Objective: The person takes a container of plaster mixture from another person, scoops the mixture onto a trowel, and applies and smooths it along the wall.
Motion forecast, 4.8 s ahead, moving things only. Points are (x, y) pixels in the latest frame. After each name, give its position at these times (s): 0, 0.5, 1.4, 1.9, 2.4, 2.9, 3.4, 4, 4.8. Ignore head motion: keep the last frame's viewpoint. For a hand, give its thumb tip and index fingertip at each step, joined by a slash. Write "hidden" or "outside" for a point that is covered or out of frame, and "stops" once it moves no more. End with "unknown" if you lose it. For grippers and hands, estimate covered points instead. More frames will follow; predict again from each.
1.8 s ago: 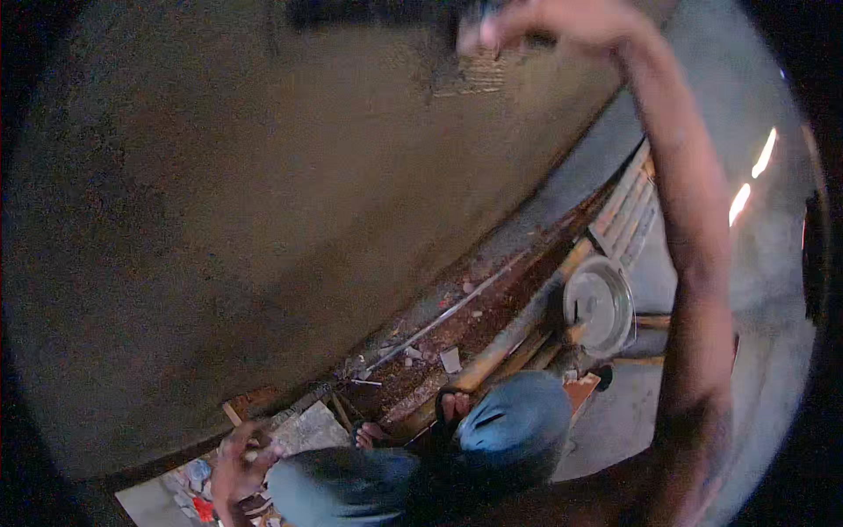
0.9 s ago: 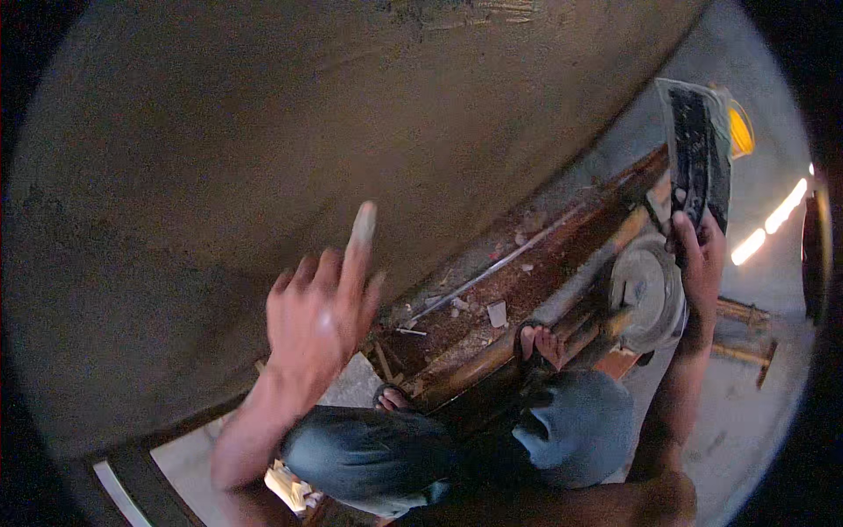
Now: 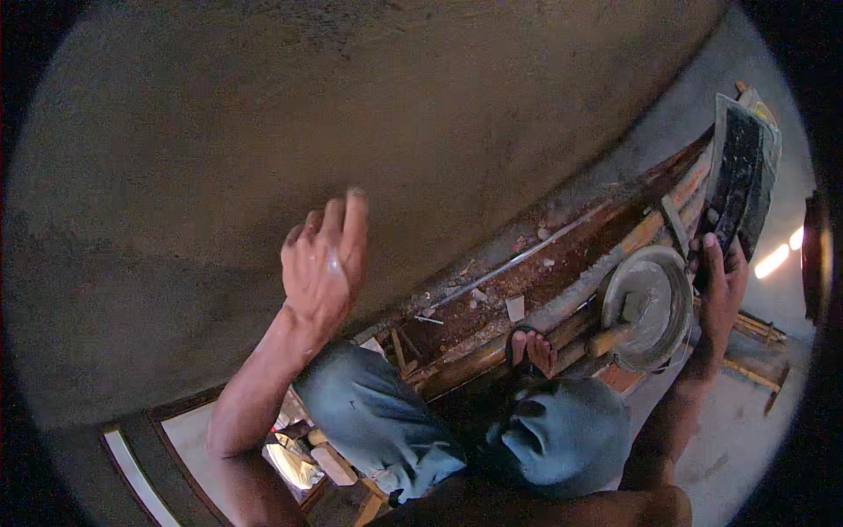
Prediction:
rectangular black plastering trowel: (739, 178) (744, 300) (731, 340) (746, 337) (660, 355) (630, 340) (651, 358) (570, 179) (526, 180)
wooden-handled scoop trowel: (619, 329) (619, 329) (623, 297) (631, 301) (655, 305) (656, 305) (632, 302) (621, 331) (621, 331)
left hand: (365, 231)/(361, 189) (607, 350)/(618, 314) (605, 301)/(607, 287) (611, 318)/(593, 293) (615, 324)/(604, 300) (596, 296)/(626, 277) (589, 314)/(598, 299) (474, 354)/(466, 331) (376, 450)/(359, 414)
right hand: (715, 237)/(711, 231) (724, 311)/(729, 321) (713, 348)/(713, 350) (721, 356)/(712, 355) (652, 371)/(667, 361) (639, 344)/(648, 330) (654, 352)/(665, 334) (574, 196)/(565, 176) (530, 188)/(530, 178)

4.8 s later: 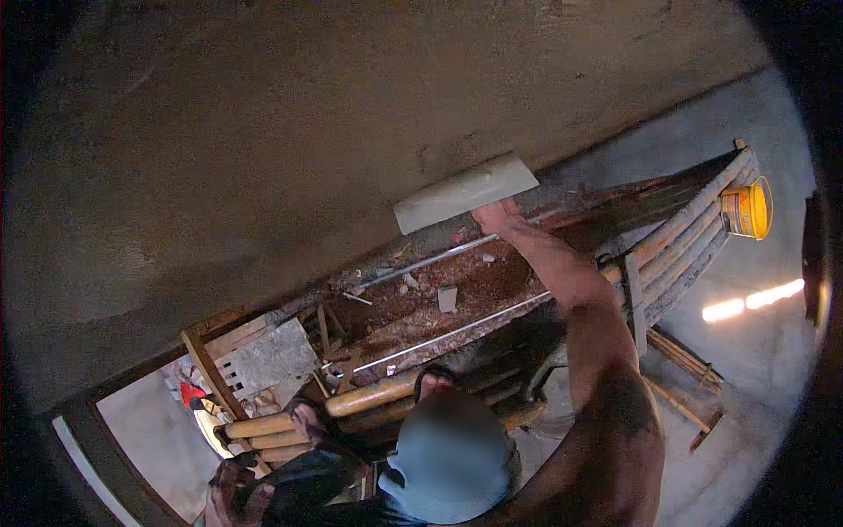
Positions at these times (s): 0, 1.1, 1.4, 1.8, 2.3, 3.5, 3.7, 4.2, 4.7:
rectangular black plastering trowel: (466, 192) hidden hidden (472, 205) (451, 180) (469, 173) (476, 171) hidden (708, 445)
left hand: (265, 492)/(248, 457) (257, 433)/(245, 398) (251, 434)/(235, 401) (260, 452)/(245, 420) (261, 450)/(245, 419) (266, 390)/(255, 346) (229, 409)/(211, 373) (203, 448)/(182, 424) (284, 445)/(275, 408)

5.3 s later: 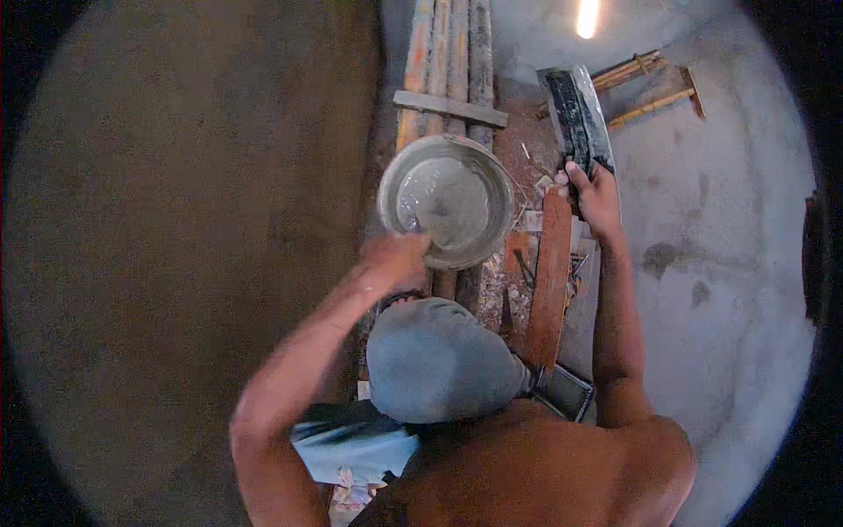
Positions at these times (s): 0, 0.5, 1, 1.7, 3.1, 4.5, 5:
rectangular black plastering trowel: (580, 132) (540, 157) (562, 152) (500, 230) (334, 230) hidden (98, 288)
wooden-handled scoop trowel: (429, 232) (413, 231) (418, 235) (422, 232) hidden (370, 284) (370, 284)
left hand: (416, 275)/(406, 246) (397, 241)/(393, 235) (405, 272)/(389, 258) (395, 291)/(387, 264) (346, 387)/(342, 370) (323, 374)/(313, 348) (320, 373)/(319, 357)
right hand: (568, 169)/(563, 173) (538, 193)/(536, 197) (555, 190)/(547, 191) (505, 245)/(510, 225) (363, 237)/(345, 220) unknown

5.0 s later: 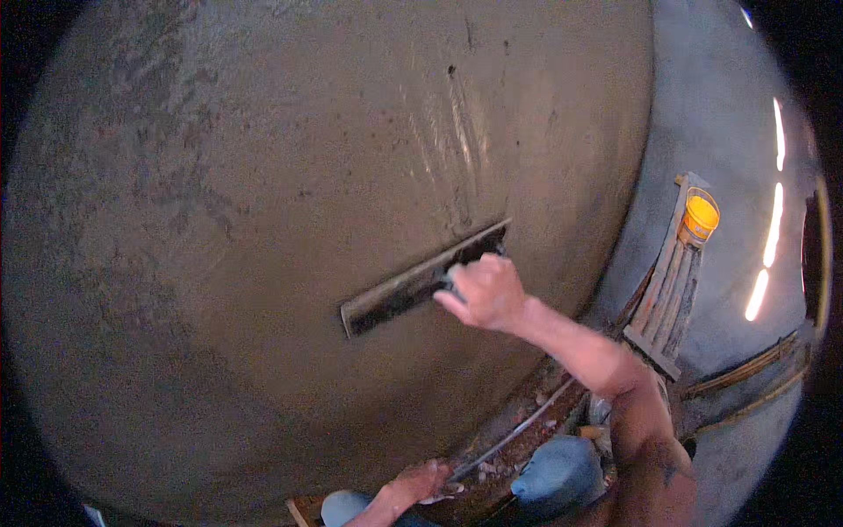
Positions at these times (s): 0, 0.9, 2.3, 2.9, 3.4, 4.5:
rectangular black plastering trowel: (424, 279) (580, 101) (504, 56) (506, 212) (236, 324) (414, 203)
left hand: (452, 480)/(456, 470) (449, 453)/(454, 446) (436, 489)/(428, 476) (440, 489)/(435, 480) (439, 498)/(431, 494) (448, 510)/(433, 495)
right hand: (445, 292)/(471, 282) (587, 85)/(581, 105) (503, 56)/(519, 72) (519, 209)/(511, 227) (240, 347)/(254, 312) (417, 223)/(426, 236)

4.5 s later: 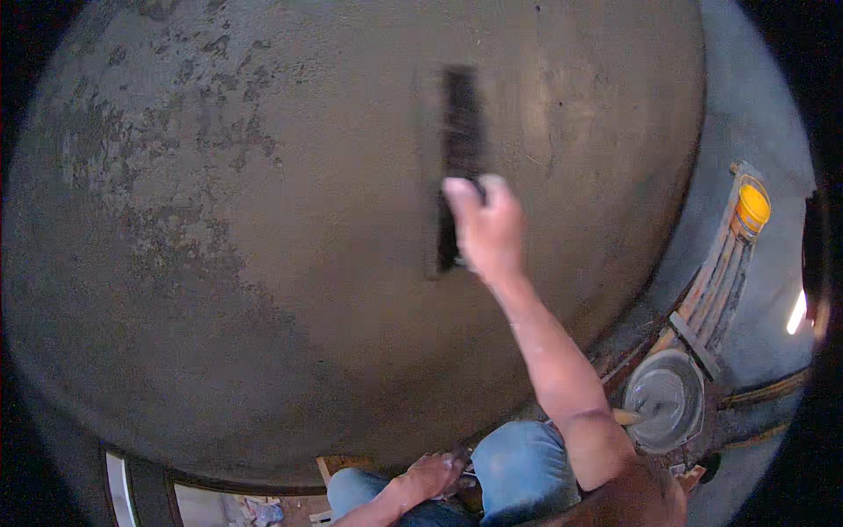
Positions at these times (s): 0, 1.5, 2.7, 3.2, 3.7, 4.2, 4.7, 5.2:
rectangular black plastering trowel: (453, 169) (564, 67) (375, 71) outside (759, 333) (726, 369) (722, 386) (791, 330)
grey plaster bucket: (664, 401) (664, 401) (664, 401) (664, 401) (664, 401) (664, 395) (669, 391) (723, 379)
wooden-handled scoop trowel: (636, 415) (636, 415) (636, 415) (636, 415) (636, 415) (645, 397) (652, 398) (697, 396)
left hand: (466, 485)/(456, 467) (472, 455)/(465, 448) (487, 456)/(492, 432) (488, 436)/(487, 408) (625, 405)/(628, 386) (632, 415)/(633, 409) (636, 419)/(631, 406) (682, 429)/(673, 414)
right hand: (455, 187)/(467, 202) (571, 56)/(574, 82) (414, 82)/(425, 51) unknown

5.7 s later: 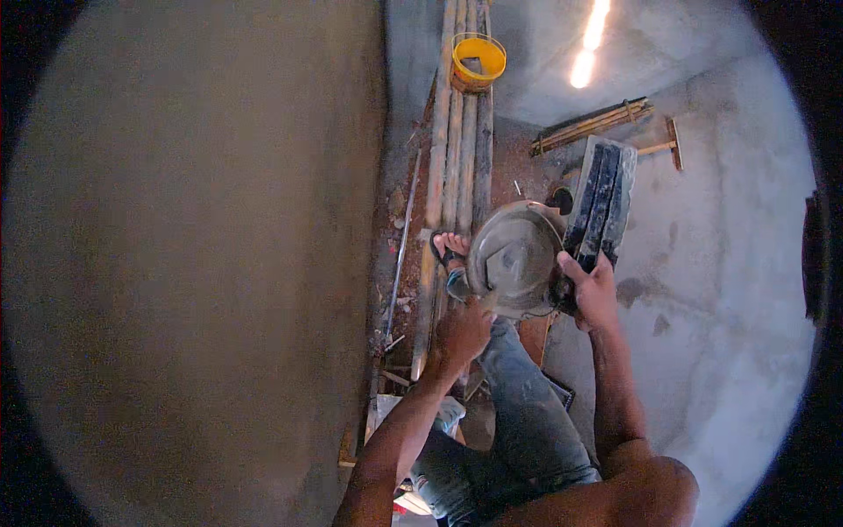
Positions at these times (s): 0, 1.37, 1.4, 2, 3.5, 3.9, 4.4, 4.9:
rectangular black plastering trowel: (599, 217) (586, 92) (592, 97) (609, 133) (546, 74) (544, 72) (566, 69) (513, 95)
grey plaster bucket: (519, 258) (519, 79) (523, 83) (544, 124) (485, 77) stops
wooden-handled scoop trowel: (495, 290) (499, 115) (504, 116) (524, 149) (466, 79) (467, 66) (466, 86) (470, 79)
yellow bucket: (477, 63) (479, 69) (480, 69) (477, 19) (494, 11) stops
left hand: (490, 314)/(480, 297) (478, 101)/(459, 109) (481, 102)/(463, 107) (468, 40)/(459, 39) (463, 92)/(461, 89) (463, 79)/(452, 77) (464, 91)/(446, 100) (467, 90)/(452, 96)
right hand: (562, 256)/(564, 244) (560, 106)/(567, 112) (567, 111)/(574, 118) (580, 148)/(584, 156) (523, 84)/(533, 87) (519, 83)/(529, 84) (553, 80)/(551, 85) (518, 107)/(521, 98)

